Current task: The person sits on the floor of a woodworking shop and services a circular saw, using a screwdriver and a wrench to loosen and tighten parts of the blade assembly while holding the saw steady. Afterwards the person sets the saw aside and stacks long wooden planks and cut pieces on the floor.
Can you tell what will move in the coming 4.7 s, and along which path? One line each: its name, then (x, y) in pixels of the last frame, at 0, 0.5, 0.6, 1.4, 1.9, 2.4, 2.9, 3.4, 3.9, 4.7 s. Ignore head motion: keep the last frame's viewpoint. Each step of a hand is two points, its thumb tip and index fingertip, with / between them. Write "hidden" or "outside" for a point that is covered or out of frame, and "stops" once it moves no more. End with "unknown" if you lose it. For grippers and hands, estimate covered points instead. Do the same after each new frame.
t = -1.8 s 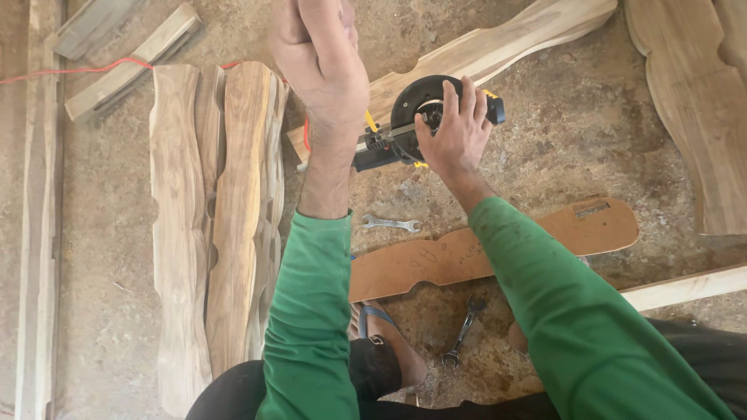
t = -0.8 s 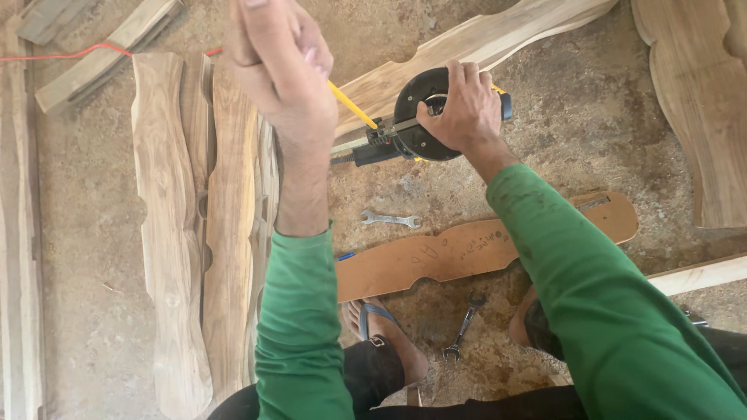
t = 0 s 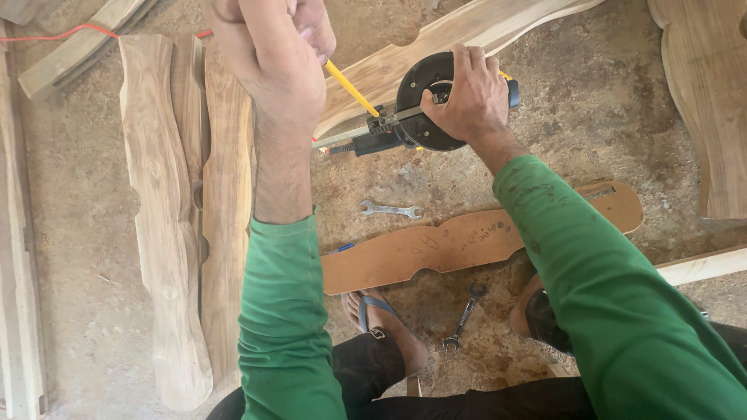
long yellow screwdriver with green handle: (334, 71) (340, 70) (341, 72) (352, 83) (360, 91) (356, 85) (352, 77) (320, 17) (317, 218) (342, 193)
left hand: outside/(282, 18) outside/(300, 21) outside/(304, 31) outside outside/(330, 9) outside/(316, 13) outside/(321, 15) outside (389, 219)/(392, 203) (371, 268)/(368, 250)
right hand: (429, 95)/(458, 49) (427, 96)/(456, 50) (428, 97)/(456, 53) (421, 94)/(454, 50) (420, 98)/(452, 53) (422, 96)/(451, 54) (422, 92)/(451, 50) (423, 87)/(456, 46) (419, 87)/(452, 38) (486, 58)/(495, 34)

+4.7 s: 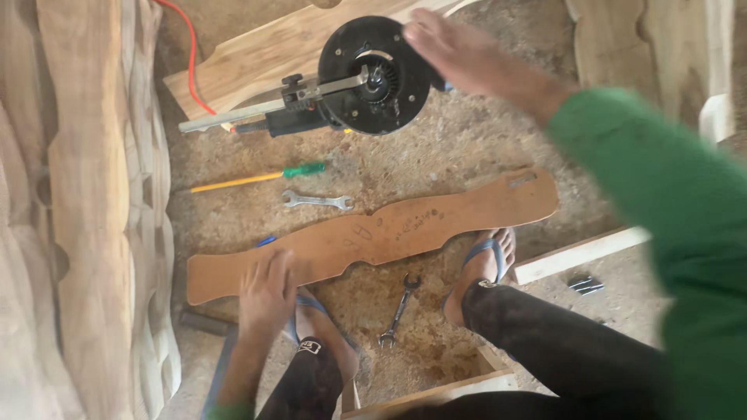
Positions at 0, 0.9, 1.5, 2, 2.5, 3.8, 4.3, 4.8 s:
black electric router with round base and guide bar: (364, 82) (343, 94) (341, 97) (351, 93) (364, 89) (354, 93) (363, 110) (379, 123)
left hand: (291, 271)/(287, 251) (260, 227)/(259, 210) (329, 165)/(307, 128) (322, 135)/(306, 112) (331, 127)/(324, 117) (326, 133)/(314, 128) (332, 133)/(317, 129) (328, 173)/(322, 169)
right hand: (416, 36)/(423, 12) (412, 78)/(421, 50) (413, 86)/(407, 75) (420, 80)/(416, 68) (427, 72)/(422, 57) (420, 80)/(417, 71) (431, 111)/(434, 100) (458, 74)/(447, 63)

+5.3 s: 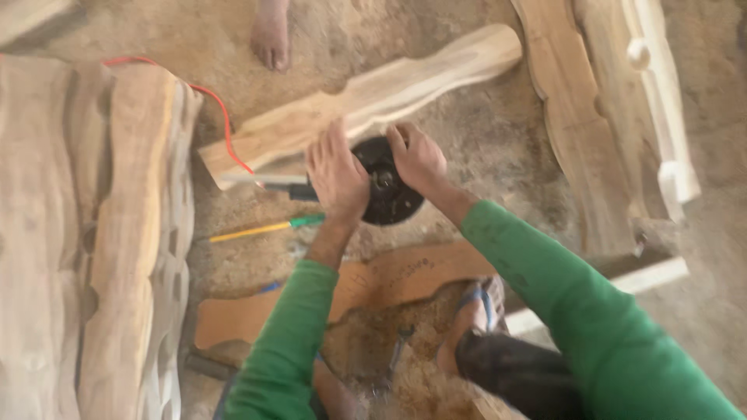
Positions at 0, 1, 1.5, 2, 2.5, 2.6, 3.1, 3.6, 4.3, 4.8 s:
black electric router with round base and guide bar: (378, 181) (377, 204) (378, 202) (380, 205) (378, 204) (379, 203) (377, 206) (379, 200) stops
left hand: (349, 148)/(339, 113) (349, 143)/(314, 113) (336, 174)/(345, 191) (343, 179)/(340, 187) (341, 177)/(341, 186) (342, 177)/(342, 187) (340, 183)/(339, 180) (346, 178)/(342, 173) (352, 181)/(345, 180) (351, 183)/(344, 182)
right hand: (393, 130)/(396, 129) (409, 161)/(406, 171) (390, 155)/(379, 173) (397, 167)/(389, 158) (394, 158)/(398, 161) (391, 156)/(395, 164) (387, 164)/(386, 156) (426, 146)/(418, 140) (429, 226)/(423, 226) (423, 223)/(413, 223)

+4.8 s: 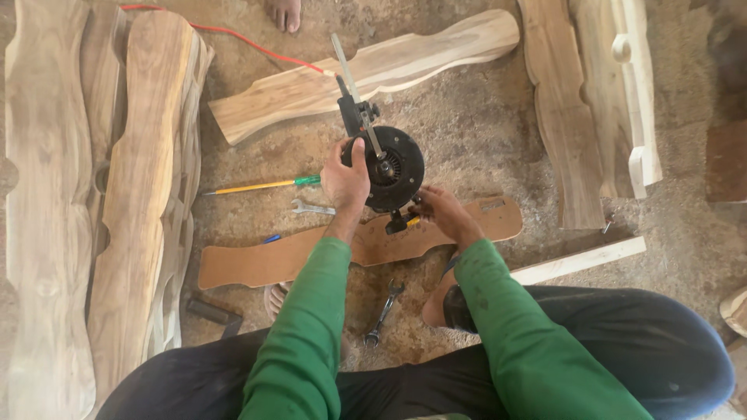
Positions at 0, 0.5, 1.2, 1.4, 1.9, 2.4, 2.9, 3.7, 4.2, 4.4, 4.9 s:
right hand: (419, 188)/(410, 188) (417, 201)/(420, 197) (404, 125)/(403, 119) (436, 151)/(424, 147) (414, 193)/(409, 200) (411, 205)/(417, 189) (419, 186)/(413, 197) (416, 200)/(416, 200) (416, 188)/(410, 202) (420, 186)/(415, 204) (417, 185)/(415, 207)

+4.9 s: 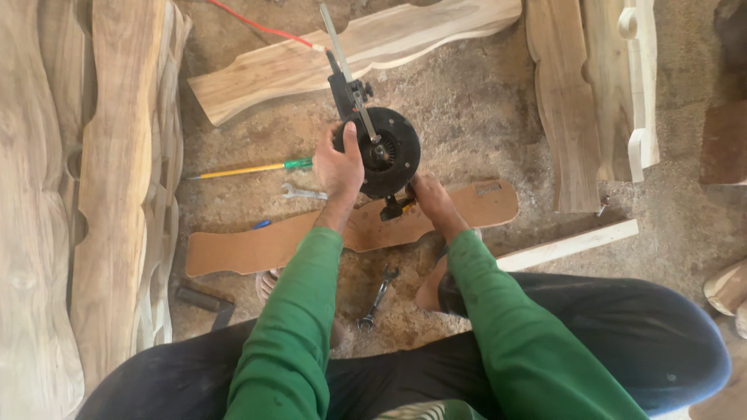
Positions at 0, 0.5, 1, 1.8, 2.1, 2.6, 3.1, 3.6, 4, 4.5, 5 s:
black electric router with round base and guide bar: (378, 149) (390, 133) (392, 125) (393, 117) stops
left hand: (350, 126)/(344, 127) (358, 126)/(355, 127) (329, 153)/(327, 148) (362, 148)/(345, 129) (346, 158)/(354, 148) (347, 160)/(353, 136) (354, 153)/(347, 131) (366, 146)/(356, 133) (367, 144)/(363, 135) (369, 146)/(354, 132) (366, 145)/(360, 138)
right hand: (411, 170)/(410, 192) (436, 132)/(423, 139) (430, 90)/(429, 98) (420, 73)/(423, 77) (422, 73)/(424, 80) (424, 73)/(426, 81) stops

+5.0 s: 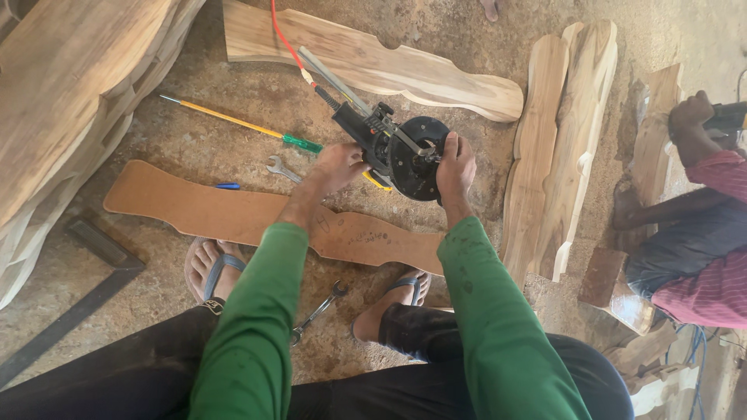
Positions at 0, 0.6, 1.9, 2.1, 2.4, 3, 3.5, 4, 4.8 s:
black electric router with round base and guide bar: (411, 152) (411, 152) (408, 149) (412, 139) stops
left hand: (370, 166)/(364, 156) (372, 164)/(369, 153) (367, 165)/(367, 157) (381, 154)/(381, 145) (384, 153)/(378, 140) (381, 158)/(378, 150) (379, 157)/(378, 150) (380, 157)/(372, 140) (379, 157)/(371, 140)
right hand: (453, 131)/(447, 140) (453, 129)/(450, 133) (438, 120)/(442, 134) (442, 107)/(444, 125) (443, 103)/(445, 126) (443, 104)/(445, 129) stops

